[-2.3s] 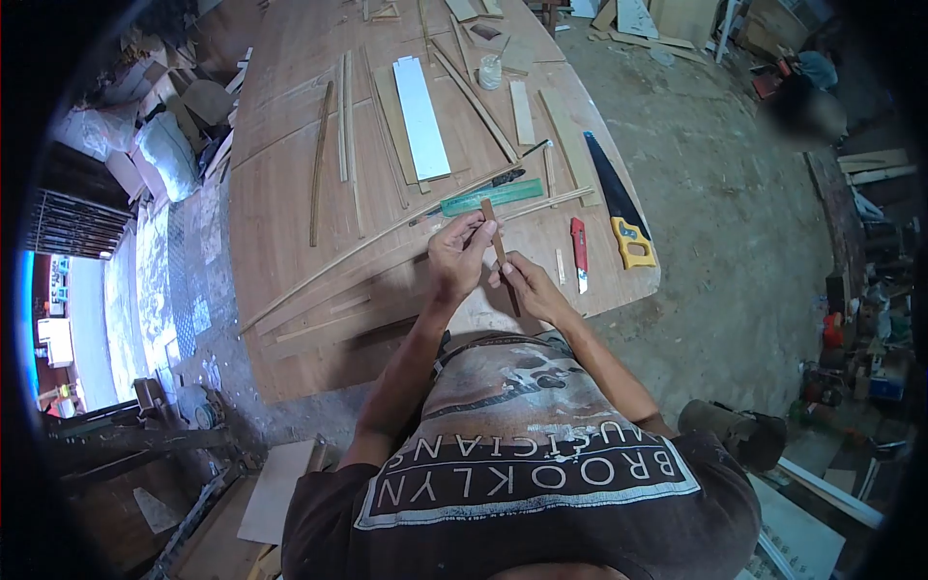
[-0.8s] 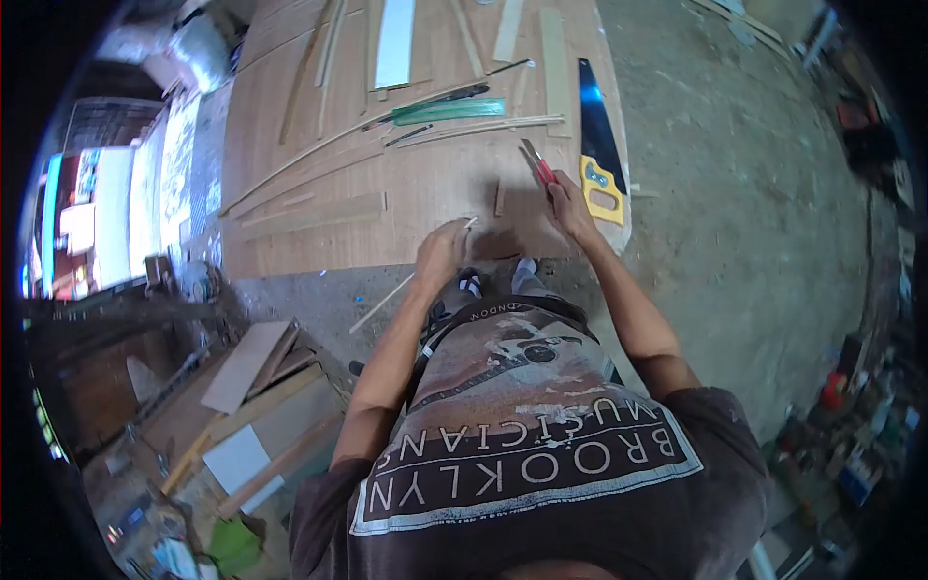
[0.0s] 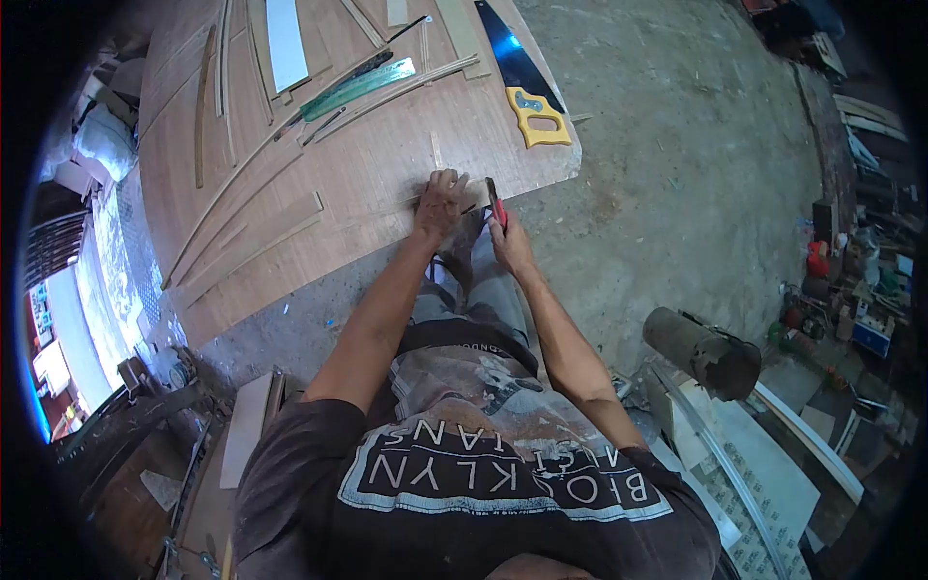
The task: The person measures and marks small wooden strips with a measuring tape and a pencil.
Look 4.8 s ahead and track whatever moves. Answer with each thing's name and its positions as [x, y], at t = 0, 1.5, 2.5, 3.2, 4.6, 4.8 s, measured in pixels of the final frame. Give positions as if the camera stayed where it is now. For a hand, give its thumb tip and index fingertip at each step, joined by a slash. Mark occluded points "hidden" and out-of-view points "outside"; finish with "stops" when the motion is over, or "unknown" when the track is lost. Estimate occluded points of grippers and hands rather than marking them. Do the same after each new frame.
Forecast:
red utility knife: [497, 207] [495, 204] [483, 198] stops

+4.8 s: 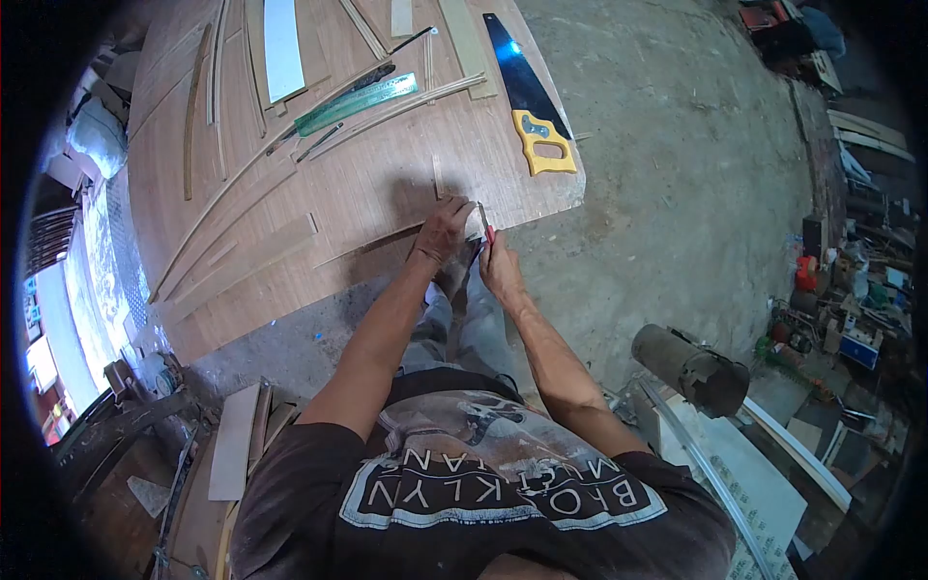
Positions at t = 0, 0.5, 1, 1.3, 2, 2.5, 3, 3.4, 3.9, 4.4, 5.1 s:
red utility knife: [487, 229] [486, 230] [486, 237] [501, 232] [530, 252] [486, 179] [467, 163] stops
long thin wooden strip: [396, 232] [395, 235] [396, 236] [393, 232] [374, 241] [370, 228] [340, 178] [370, 175] [396, 190] [380, 195] [408, 102]
left hand: [464, 217]/[473, 202] [464, 220]/[473, 204] [462, 217]/[472, 202] [465, 211]/[470, 201] [457, 222]/[461, 209] [254, 166]/[234, 147] [218, 220]/[199, 227] [240, 216]/[225, 224] [269, 228]/[254, 230] [254, 227]/[237, 237] [285, 119]/[244, 140]
right hand: [484, 246]/[494, 240] [486, 249]/[496, 243] [486, 254]/[496, 250] [495, 249]/[507, 244] [521, 262]/[529, 257] [484, 193]/[494, 184] [471, 143]/[465, 135] [514, 149]/[488, 143] [529, 175]/[505, 162] [500, 167]/[498, 166] [518, 90]/[514, 87]

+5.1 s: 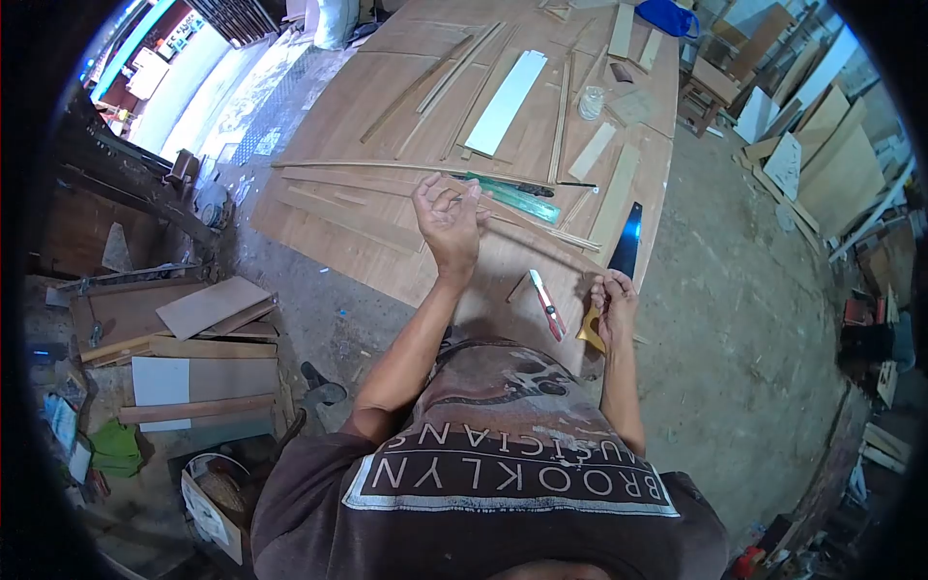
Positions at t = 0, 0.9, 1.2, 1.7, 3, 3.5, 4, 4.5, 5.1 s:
long thin wooden strip: [539, 236] [472, 283] [448, 288] [423, 320] hidden [457, 277] [457, 277] [459, 273] [475, 253]
bundle of short wooden sticks: [576, 209] [576, 209] [576, 209] [576, 209] [576, 209] [580, 194] [583, 205] [562, 268] [569, 278]
left hand: [475, 190]/[446, 175] [494, 283]/[502, 265] [504, 293]/[517, 286] [484, 300]/[491, 294] [577, 224]/[570, 212] [581, 210]/[571, 203] [575, 214]/[570, 212] [476, 264]/[477, 262] [501, 259]/[504, 251]
right hand: [608, 276]/[608, 272] [542, 287]/[539, 284] [545, 303]/[552, 296] [551, 312]/[560, 308] [595, 296]/[598, 284] [620, 284]/[624, 277] [598, 224]/[596, 222] [590, 275]/[594, 276] [595, 282]/[610, 282]

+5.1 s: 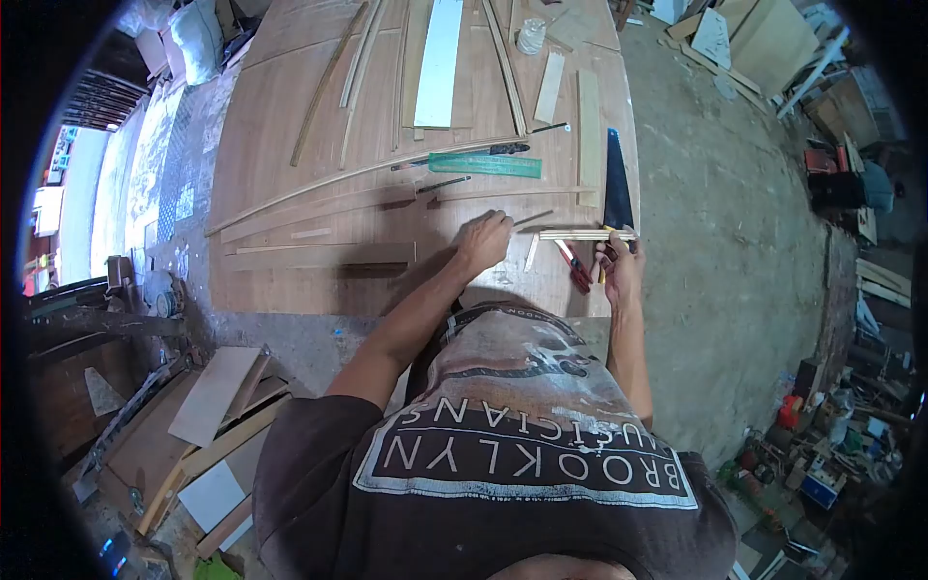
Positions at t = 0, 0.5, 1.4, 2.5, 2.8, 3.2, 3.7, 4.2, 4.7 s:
red utility knife: [573, 264] [573, 264] [573, 264] [573, 264] [573, 264] [566, 251] [584, 247] [579, 246] [575, 253]
long thin wooden strip: [476, 239] [495, 240] stops
bundle of short wooden sticks: [583, 235] [555, 227] [522, 215] [527, 212] [527, 215] [518, 215] [519, 220] [543, 226] [548, 226]
left hand: [506, 237]/[506, 228] [523, 224]/[525, 223] [513, 205]/[510, 208] [537, 214]/[535, 213] [536, 212]/[534, 209] [525, 212]/[520, 207] [525, 217]/[521, 212] [546, 217]/[545, 211] [559, 230]/[558, 219]
right hand: [614, 234]/[624, 227] [583, 226]/[591, 224] [551, 239]/[548, 239] [542, 256]/[539, 250] [543, 259]/[539, 253] [578, 272]/[581, 259] [573, 262]/[581, 258] [563, 256]/[561, 257] [557, 267]/[560, 261]

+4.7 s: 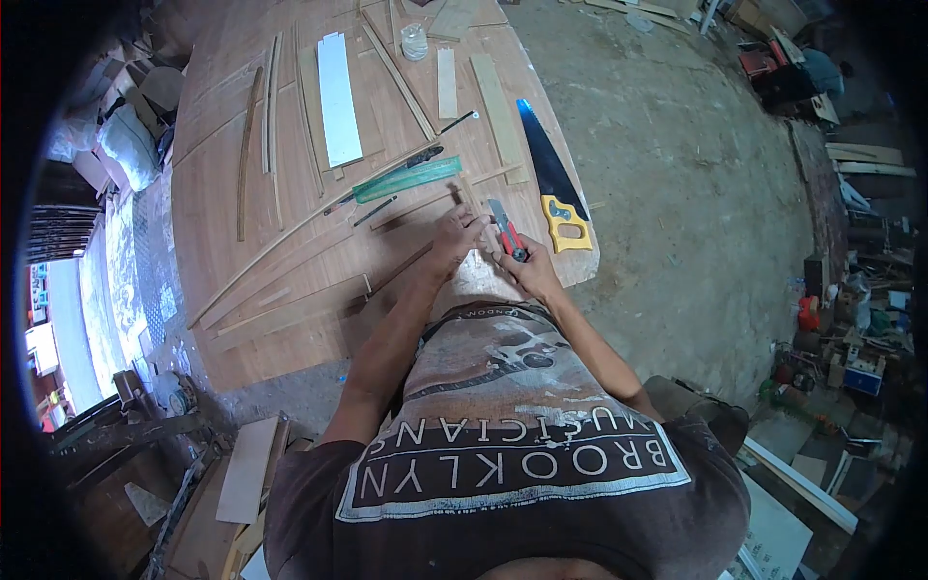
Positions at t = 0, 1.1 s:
red utility knife: [509, 233] [537, 200]
bundle of short wooden sticks: [480, 216] [502, 227]
left hand: [486, 218]/[485, 206] [498, 226]/[509, 236]
right hand: [495, 254]/[499, 247] [516, 208]/[519, 208]

